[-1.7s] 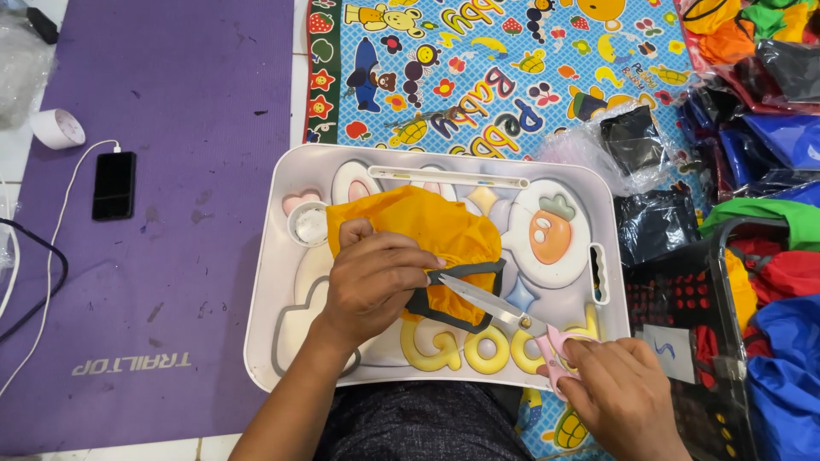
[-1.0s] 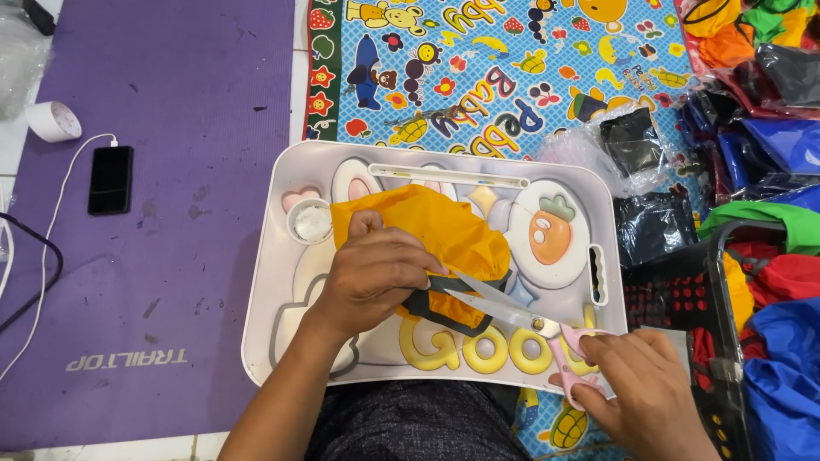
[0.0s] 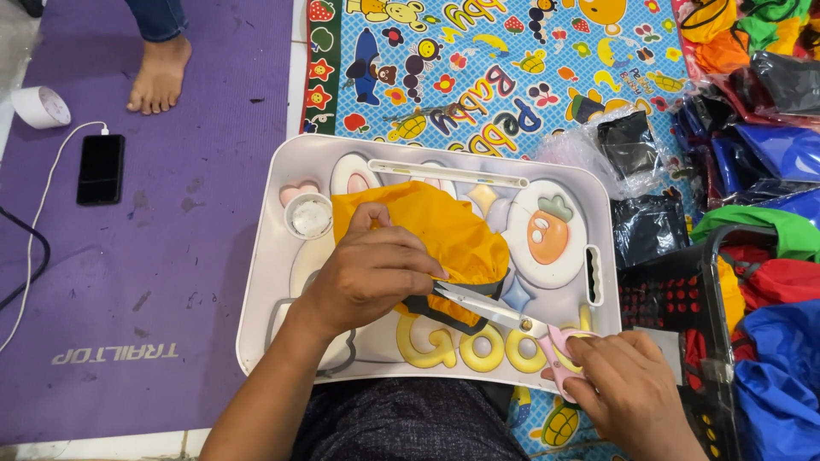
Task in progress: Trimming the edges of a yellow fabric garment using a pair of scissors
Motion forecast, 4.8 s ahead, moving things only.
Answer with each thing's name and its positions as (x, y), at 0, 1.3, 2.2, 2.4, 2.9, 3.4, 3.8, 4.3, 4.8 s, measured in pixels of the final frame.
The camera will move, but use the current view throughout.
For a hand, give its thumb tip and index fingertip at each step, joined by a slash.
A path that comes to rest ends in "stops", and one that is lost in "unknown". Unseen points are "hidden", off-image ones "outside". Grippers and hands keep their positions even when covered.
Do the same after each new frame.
pink-handled scissors: (527, 325) (536, 321) (523, 302) (520, 300) (515, 305) (517, 304) (515, 306) (530, 294) (521, 301)
left hand: (430, 278)/(427, 292) (439, 267)/(445, 254) (441, 274)/(449, 261) (440, 268)/(449, 254) (443, 269)/(452, 254) (447, 267)/(455, 252) stops
right hand: (566, 380)/(570, 349) (557, 381)/(567, 348) (562, 371)/(567, 332) (558, 366)/(564, 327) (540, 370)/(550, 333) (551, 369)/(554, 331) (552, 371)/(551, 332) (553, 365)/(556, 330) (551, 367)/(554, 325)

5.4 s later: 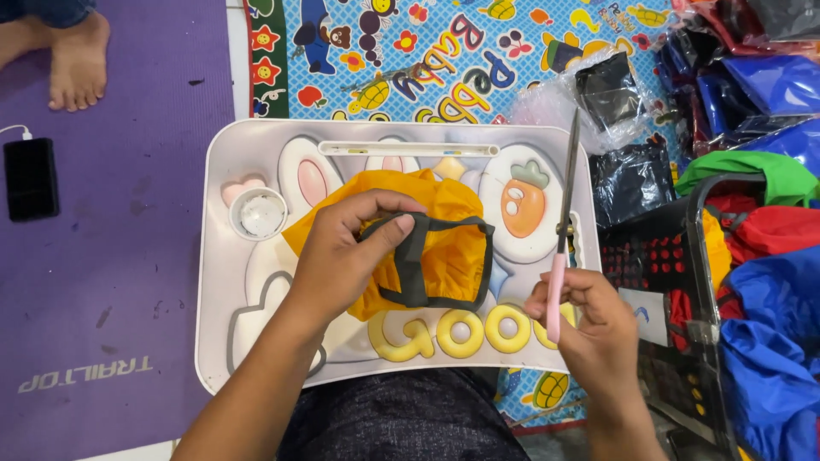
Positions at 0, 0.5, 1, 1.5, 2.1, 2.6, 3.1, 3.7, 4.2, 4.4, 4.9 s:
yellow fabric garment with dark trim: (404, 230) (403, 233) (410, 233) (408, 225) (411, 219) (415, 223) (416, 220) (418, 221) (411, 216) stops
pink-handled scissors: (564, 230) (496, 200) (499, 200) (513, 274) (511, 285) (516, 286) (525, 290) (538, 294) (529, 288) (533, 285) (545, 284)
left hand: (406, 229)/(420, 217) (418, 245)/(441, 217) (441, 275)/(441, 231) (424, 248)/(408, 219) (425, 243)/(407, 218) (424, 246)/(404, 216) (418, 243)/(413, 219) (419, 249)/(413, 218) (419, 252)/(416, 222) (417, 252)/(413, 222) (423, 253)/(423, 224)
right hand: (525, 315)/(542, 286) (449, 272)/(475, 242) (451, 271)/(472, 248) (488, 337)/(525, 302) (516, 347)/(540, 323) (528, 356)/(534, 326) (535, 355)/(559, 326) (544, 359)/(566, 326) (558, 342)/(567, 319) stops

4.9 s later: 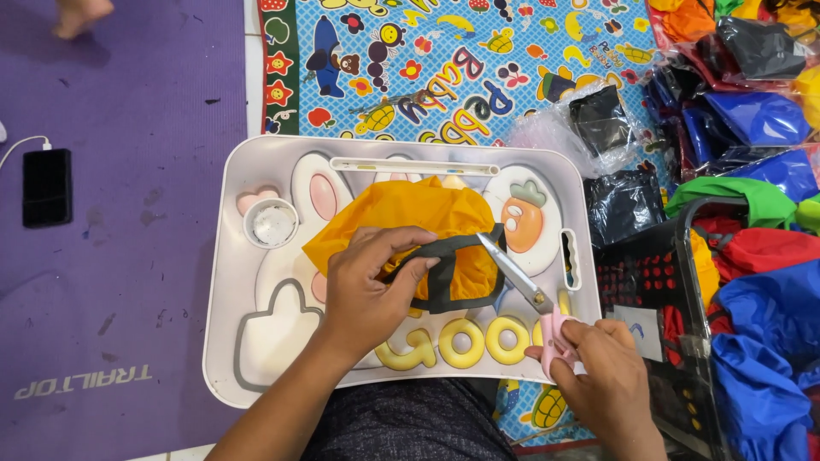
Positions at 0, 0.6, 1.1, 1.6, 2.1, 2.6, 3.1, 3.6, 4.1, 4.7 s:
yellow fabric garment with dark trim: (415, 233) (413, 234) (414, 234) (414, 233) (415, 234) (417, 240) (416, 243) (422, 277) (425, 277) (434, 283)
pink-handled scissors: (539, 298) (527, 304) (542, 311) (520, 309) (524, 309) (511, 255) (549, 246) (515, 176) (561, 278) (538, 283)
left hand: (428, 265)/(429, 237) (427, 267)/(435, 243) (430, 264)/(434, 240) (429, 264)/(433, 241) (435, 268)/(437, 250) (437, 264)/(453, 260) (430, 269)/(443, 255) (448, 293)/(475, 275) (445, 289)/(461, 250) (423, 260)/(436, 247)
right hand: (550, 359)/(561, 333) (560, 357)/(569, 332) (547, 370)/(573, 342) (553, 370)/(558, 343) (549, 367)/(561, 342) (464, 323)/(487, 296) (485, 309)/(511, 280) (469, 242)/(494, 229) (558, 331)/(583, 304) (551, 351)/(568, 309)

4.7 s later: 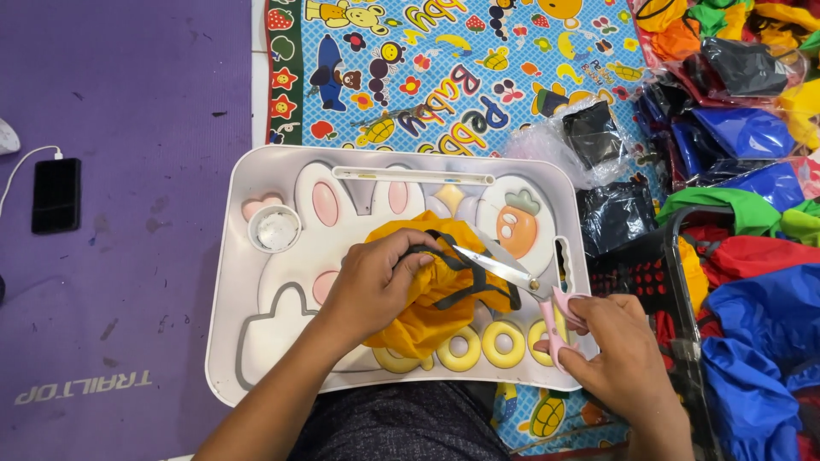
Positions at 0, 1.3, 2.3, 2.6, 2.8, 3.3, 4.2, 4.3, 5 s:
pink-handled scissors: (534, 284) (487, 299) (518, 289) (495, 304) (493, 302) (488, 306) (500, 309) (515, 298) (522, 312)
left hand: (422, 260)/(434, 248) (412, 277)/(428, 272) (414, 276)/(432, 266) (414, 280)/(429, 273) (414, 287)/(431, 279) (414, 291)/(430, 283) (421, 295)/(432, 287) (422, 293)/(432, 286) (424, 275)/(443, 239)
right hand: (548, 351)/(564, 309) (518, 364)/(519, 325) (531, 365)/(537, 325) (525, 371)/(527, 327) (538, 365)/(527, 324) (524, 367)/(524, 326) (524, 367)/(524, 338) (523, 372)/(529, 336) (510, 375)/(541, 333)

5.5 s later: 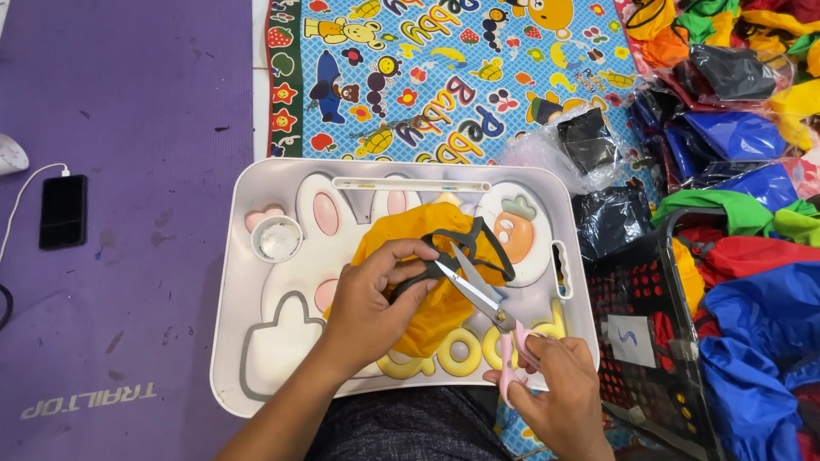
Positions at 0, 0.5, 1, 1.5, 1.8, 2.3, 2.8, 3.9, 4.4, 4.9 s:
yellow fabric garment with dark trim: (423, 271) (422, 268) (423, 272) (423, 276) (424, 275) (423, 276) (423, 275) (404, 263) (414, 250) (414, 247)
pink-handled scissors: (501, 316) (498, 316) (505, 312) (510, 319) (511, 314) (508, 316) (507, 309) (589, 282) (552, 295) (556, 298)
left hand: (427, 290)/(431, 256) (429, 292)/(431, 260) (423, 292)/(426, 249) (421, 291)/(425, 248) (421, 292)/(427, 248) (421, 290)/(424, 249) (425, 298)/(431, 245) (398, 251)/(419, 228) (385, 236)/(397, 224) (374, 244)/(380, 217)
right hand: (504, 379)/(517, 345) (503, 376)/(515, 355) (514, 373)/(527, 348) (520, 376)/(536, 350) (520, 372)/(536, 352) (521, 378)/(532, 354) (526, 374)/(535, 343) (583, 348)/(595, 323) (554, 341)/(573, 340) (561, 351)/(572, 340)

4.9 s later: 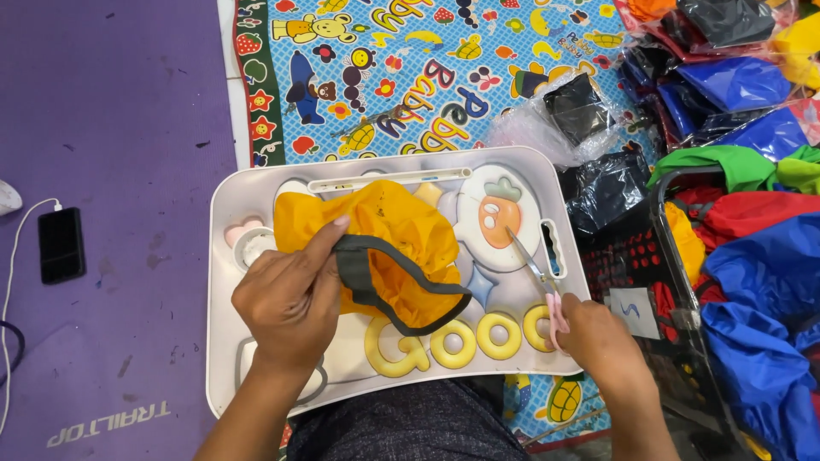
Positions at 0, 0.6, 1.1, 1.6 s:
left hand: (337, 250)/(337, 223) (365, 279)/(357, 262) (351, 254)/(335, 250) (367, 278)/(351, 266)
right hand: (557, 336)/(567, 324) (431, 285)/(435, 266) (453, 255)/(468, 257) (425, 280)/(419, 266)

